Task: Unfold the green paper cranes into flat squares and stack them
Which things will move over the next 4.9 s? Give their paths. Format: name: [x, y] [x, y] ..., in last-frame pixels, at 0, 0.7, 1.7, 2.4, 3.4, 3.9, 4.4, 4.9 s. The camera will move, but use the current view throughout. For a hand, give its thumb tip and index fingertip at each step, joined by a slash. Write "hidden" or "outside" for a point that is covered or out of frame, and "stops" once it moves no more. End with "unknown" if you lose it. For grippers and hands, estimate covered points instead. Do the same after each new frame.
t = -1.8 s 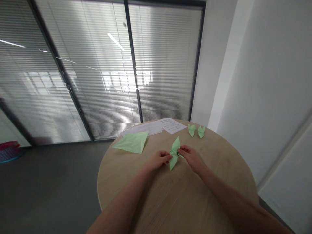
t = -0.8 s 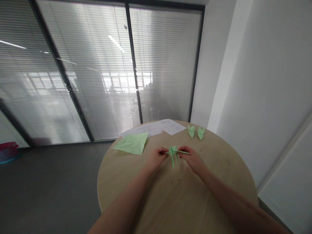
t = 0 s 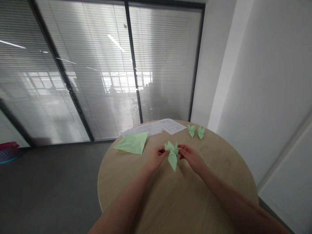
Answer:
left hand: [169, 151]/[168, 155] [167, 147]/[165, 149] [168, 149]/[166, 150] [168, 152]/[167, 151] [174, 154]/[173, 151] [172, 150]/[171, 147] [172, 151]/[170, 146] [171, 152]/[170, 148]
right hand: [179, 150]/[176, 148] [179, 149]/[180, 150] [170, 165]/[169, 151] [176, 155]/[176, 151] [175, 153]/[175, 148] [174, 153]/[176, 143] [176, 154]/[175, 150] [178, 153]/[175, 154]

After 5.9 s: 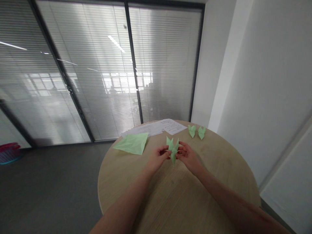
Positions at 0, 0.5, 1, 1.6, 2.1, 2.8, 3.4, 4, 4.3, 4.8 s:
left hand: [173, 152]/[173, 149] [171, 154]/[171, 155] [171, 151]/[171, 156] [175, 155]/[176, 152] [175, 157]/[176, 156] [169, 153]/[173, 155] [169, 154]/[173, 155] [168, 149]/[163, 148] [172, 152]/[170, 155] [174, 156]/[173, 153]
right hand: [175, 155]/[177, 144] [174, 156]/[174, 151] [175, 153]/[175, 153] [177, 150]/[176, 151] [174, 153]/[175, 154] [177, 149]/[177, 151] [173, 156]/[174, 155] stops

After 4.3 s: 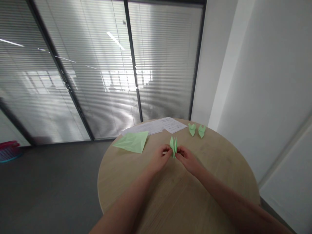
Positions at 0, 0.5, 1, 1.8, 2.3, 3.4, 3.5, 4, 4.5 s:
left hand: [172, 151]/[170, 153] [174, 155]/[173, 152] [173, 153]/[171, 151] [172, 152]/[167, 150] [173, 151]/[169, 147] [170, 150]/[172, 145] [170, 150]/[172, 144] [174, 152]/[173, 150] [173, 151]/[172, 151]
right hand: [174, 154]/[173, 153] [176, 153]/[175, 153] [176, 151]/[176, 151] [174, 151]/[178, 146] [175, 151]/[177, 143] [175, 150]/[175, 149] [175, 150]/[175, 149] [175, 151]/[175, 150] [173, 154]/[171, 147]

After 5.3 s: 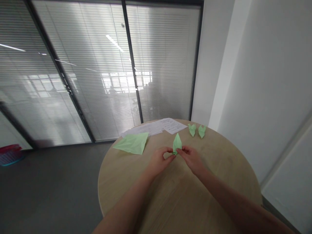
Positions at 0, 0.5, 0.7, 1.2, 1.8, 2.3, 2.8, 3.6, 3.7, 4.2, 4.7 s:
green paper crane: [176, 146] [176, 155] [177, 154] [175, 154] [172, 152] [174, 153] [175, 154] [175, 156] [175, 156] [172, 157] [175, 156]
left hand: [174, 155]/[175, 153] [174, 150]/[172, 150] [175, 154]/[175, 153] [175, 155]/[175, 153] [170, 151]/[173, 149] [172, 153]/[173, 149] [173, 152]/[174, 149] [171, 154]/[173, 153] [173, 154]/[172, 153] [173, 154]/[171, 155] [172, 158]/[174, 151]
right hand: [176, 150]/[176, 152] [177, 148]/[173, 151] [177, 148]/[174, 151] [177, 149]/[173, 153] [175, 153]/[172, 149] [177, 153]/[173, 148] [177, 153]/[173, 149] [175, 153]/[171, 148] [175, 153]/[171, 149] [173, 157]/[170, 147] [176, 152]/[171, 150]

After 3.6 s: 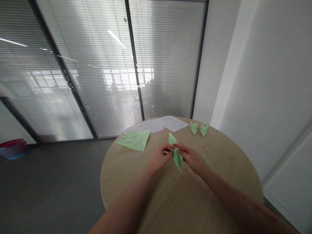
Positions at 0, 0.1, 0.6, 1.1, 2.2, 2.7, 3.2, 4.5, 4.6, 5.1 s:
right hand: [176, 151]/[173, 146] [177, 151]/[172, 146] [175, 154]/[171, 144] [178, 150]/[173, 147] [178, 148]/[178, 146] [177, 151]/[176, 144] [178, 148]/[177, 149] [177, 149]/[176, 149] [177, 147]/[175, 149] [174, 152]/[177, 153]

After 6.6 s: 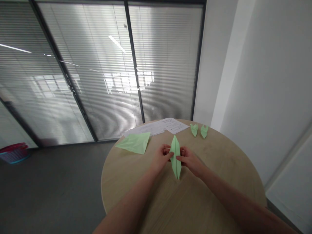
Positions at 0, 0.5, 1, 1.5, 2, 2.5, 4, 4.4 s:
left hand: [175, 153]/[171, 149] [177, 154]/[171, 156] [177, 156]/[171, 153] [176, 154]/[174, 151] [176, 155]/[175, 151] [178, 155]/[177, 154] [174, 152]/[171, 149] [171, 153]/[170, 150]
right hand: [175, 157]/[178, 152] [176, 160]/[176, 152] [175, 157]/[176, 150] [176, 157]/[180, 155] [174, 157]/[175, 156] [176, 158]/[176, 156] [179, 150]/[181, 148] [178, 152]/[178, 147]

